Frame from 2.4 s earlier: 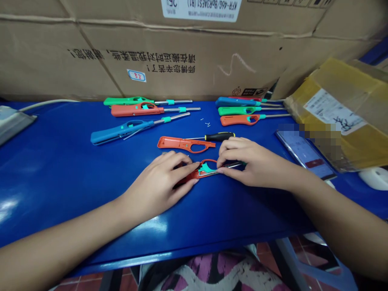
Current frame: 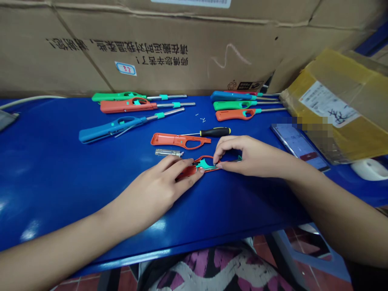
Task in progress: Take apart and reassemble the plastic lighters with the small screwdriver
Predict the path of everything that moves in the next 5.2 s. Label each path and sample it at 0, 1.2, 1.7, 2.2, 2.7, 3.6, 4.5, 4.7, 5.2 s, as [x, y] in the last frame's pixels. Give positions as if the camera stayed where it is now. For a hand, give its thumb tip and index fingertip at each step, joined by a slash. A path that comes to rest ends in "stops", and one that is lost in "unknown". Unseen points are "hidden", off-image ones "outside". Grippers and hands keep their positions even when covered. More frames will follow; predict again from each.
orange lighter body with teal trigger and metal nozzle: [204, 167] [197, 173] [199, 170] [198, 168] [203, 168] [208, 168] stops
left hand: [183, 182]/[203, 171] [171, 163]/[175, 156] [190, 179]/[193, 175] [192, 181]/[200, 176] [192, 180]/[202, 174] [193, 180]/[204, 174] [193, 181]/[206, 173] [193, 182]/[205, 174] [189, 181]/[208, 172]
right hand: [222, 164]/[216, 165] [205, 176]/[204, 177] [210, 172]/[210, 175] [210, 170]/[206, 169] [217, 176]/[215, 170] [228, 168]/[226, 168] [222, 163]/[226, 163] [222, 162]/[221, 165] [223, 169]/[209, 160]

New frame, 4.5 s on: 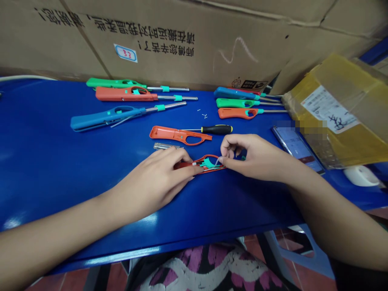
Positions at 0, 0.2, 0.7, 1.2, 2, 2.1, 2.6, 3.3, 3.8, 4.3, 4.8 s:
orange lighter body with teal trigger and metal nozzle: [207, 165] [207, 165] [208, 165] [208, 165] [206, 165] [208, 165] [207, 166] [204, 175] [198, 169] stops
clear lighter fuel tank: [166, 146] [166, 146] [166, 146] [166, 146] [166, 146] [166, 146] [166, 146] [168, 149] [169, 152] [180, 160] [187, 169]
left hand: [192, 177]/[205, 170] [192, 178]/[204, 171] [188, 177]/[208, 169] [185, 178]/[210, 172] [186, 178]/[208, 172] [186, 177]/[206, 172] [189, 177]/[207, 171] [167, 154]/[169, 150] [169, 154]/[172, 148] [178, 164]/[187, 158] [184, 173]/[195, 168]
right hand: [223, 160]/[227, 161] [222, 160]/[222, 162] [224, 168]/[210, 157] [221, 167]/[218, 171] [216, 165]/[214, 166] [221, 166]/[217, 165] [224, 166]/[221, 169] [214, 173]/[211, 168] [209, 168]/[209, 169] [207, 169]/[208, 169] [205, 167]/[205, 171]

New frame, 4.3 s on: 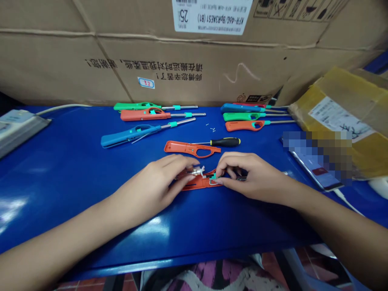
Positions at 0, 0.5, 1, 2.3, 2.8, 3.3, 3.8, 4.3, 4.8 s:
clear lighter fuel tank: [192, 172] [199, 180] stops
left hand: [193, 176]/[200, 171] [198, 185]/[207, 180] [198, 186]/[207, 179] [199, 186]/[208, 179] [199, 186]/[209, 179] stops

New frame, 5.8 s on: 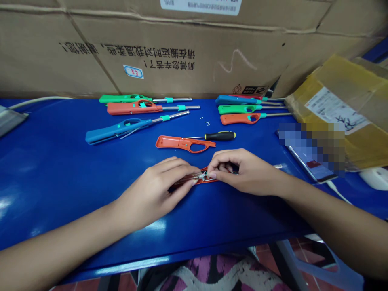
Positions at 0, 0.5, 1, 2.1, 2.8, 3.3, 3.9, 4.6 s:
right hand: [211, 175]/[210, 180] [211, 173]/[210, 177] [209, 172]/[209, 178] [208, 173]/[208, 180] [211, 171]/[211, 177] [209, 171]/[209, 178] [209, 172]/[207, 178] [205, 181]/[201, 179]

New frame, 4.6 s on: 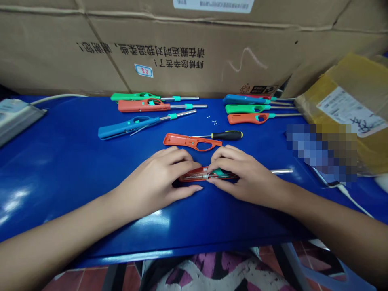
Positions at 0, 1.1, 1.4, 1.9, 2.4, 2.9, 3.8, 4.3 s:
orange lighter body with teal trigger and metal nozzle: [212, 174] [213, 171] [212, 170] [213, 169] [214, 169] [213, 170] [214, 168] [213, 166]
clear lighter fuel tank: [195, 174] [195, 170] [194, 170] [198, 172] [198, 173] [197, 174] [195, 167] [194, 165]
left hand: [199, 186]/[204, 172] [197, 172]/[204, 164] [195, 169]/[204, 166] [193, 169]/[210, 171] [192, 170]/[213, 173] [190, 171]/[210, 174] [195, 180]/[212, 172] [191, 176]/[210, 170]
right hand: [212, 179]/[207, 177] [230, 169]/[223, 160] [230, 170]/[226, 168] [228, 171]/[224, 170] [227, 169]/[229, 173] [227, 175]/[224, 175] [231, 170]/[228, 172] [234, 162]/[232, 163]

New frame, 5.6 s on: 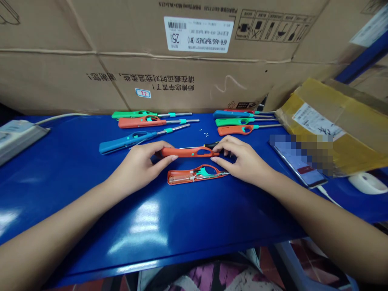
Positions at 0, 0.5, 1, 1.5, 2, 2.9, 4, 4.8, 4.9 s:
orange lighter casing half: [190, 152] [195, 162] [194, 173] [194, 174] [195, 176] [195, 175] [190, 170] [195, 179] [196, 178]
left hand: [179, 157]/[176, 153] [185, 171]/[185, 157] [182, 183]/[184, 174] [182, 184]/[184, 176] [185, 187]/[185, 178] [190, 184]/[191, 179] [183, 158]/[191, 169] [191, 186]/[199, 175] [191, 185]/[199, 173]
right hand: [214, 159]/[214, 155] [214, 168]/[210, 154] [212, 178]/[207, 170] [212, 177]/[204, 169] [215, 177]/[206, 167] [207, 178]/[203, 172] [208, 183]/[197, 162] [205, 181]/[200, 174] [204, 181]/[200, 174]

